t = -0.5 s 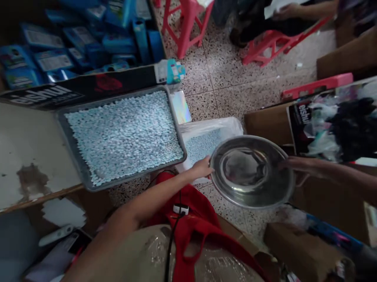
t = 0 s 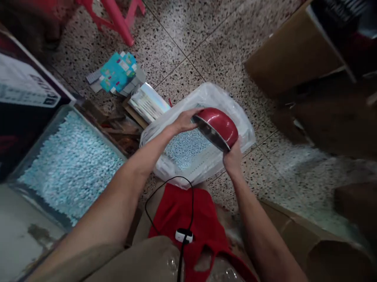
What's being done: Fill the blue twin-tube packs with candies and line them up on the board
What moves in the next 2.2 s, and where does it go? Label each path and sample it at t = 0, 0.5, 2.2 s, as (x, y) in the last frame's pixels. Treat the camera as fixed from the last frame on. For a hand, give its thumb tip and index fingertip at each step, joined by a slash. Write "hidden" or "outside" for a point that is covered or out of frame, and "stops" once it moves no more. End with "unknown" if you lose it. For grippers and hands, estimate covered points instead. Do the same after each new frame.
red bowl with steel interior: (216, 128) (208, 122) (192, 143)
left hand: (198, 123)/(203, 109) (202, 112)/(209, 110) (171, 136)/(171, 138)

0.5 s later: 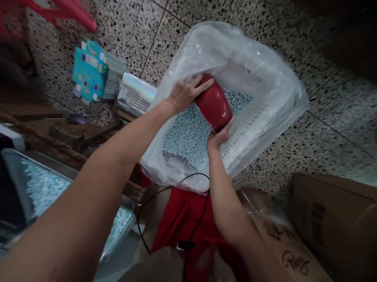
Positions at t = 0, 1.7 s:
red bowl with steel interior: (213, 103) (198, 137)
left hand: (200, 91)/(211, 83) (169, 136)/(171, 138)

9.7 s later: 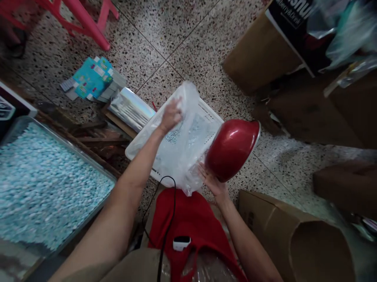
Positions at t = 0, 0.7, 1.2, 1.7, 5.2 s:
red bowl with steel interior: (232, 149) (240, 148) (243, 140) (174, 147) (170, 151)
translucent plastic liner bag: (181, 141) (184, 141) (176, 141) (81, 206) (81, 206)
left hand: (181, 119)/(182, 119) (191, 179)/(198, 181) (170, 149)/(172, 150) (171, 180)/(172, 176) unknown
right hand: (214, 168)/(207, 163) (235, 171)/(232, 167) (242, 168)/(245, 165) (193, 154)/(193, 152) outside/(2, 239)

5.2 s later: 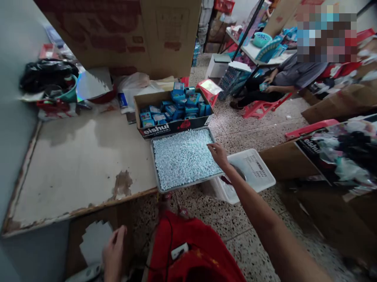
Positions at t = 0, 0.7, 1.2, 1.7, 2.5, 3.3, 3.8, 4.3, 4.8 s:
right hand: (207, 146)/(204, 145) (189, 132)/(186, 130) unknown

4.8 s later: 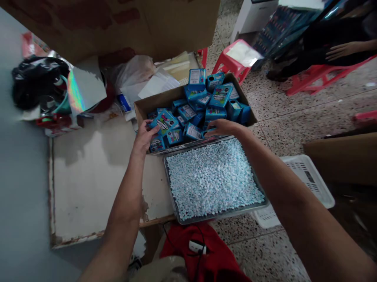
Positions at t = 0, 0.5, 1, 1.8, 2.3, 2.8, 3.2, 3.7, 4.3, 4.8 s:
blue twin-tube pack: (164, 122) (167, 144) (188, 168) (199, 229) (188, 206) (193, 166) (205, 167) (207, 166) (208, 162) (203, 165)
blue twin-tube pack: (211, 128) (207, 140) (201, 178) (209, 252) (191, 220) (194, 177) (205, 175) (207, 175) (209, 171) (203, 173)
handful of pale blue candies: hidden hidden hidden hidden hidden hidden (228, 174) (226, 175) (237, 171) (224, 179)
left hand: (161, 126)/(154, 122) (176, 151)/(164, 140) (201, 182)/(190, 170) (215, 253)/(198, 230) (193, 229)/(183, 206) (192, 180)/(191, 167) (200, 179)/(200, 168) (205, 180)/(207, 167) (210, 177)/(210, 160) (204, 178)/(205, 160)
right hand: (204, 136)/(206, 132) (209, 147)/(211, 134) (197, 189)/(195, 175) (209, 262)/(208, 223) (187, 241)/(192, 204) (227, 166)/(232, 161) (224, 169)/(222, 167) (237, 168)/(225, 169) (248, 164)/(234, 161) (228, 174)/(213, 175)

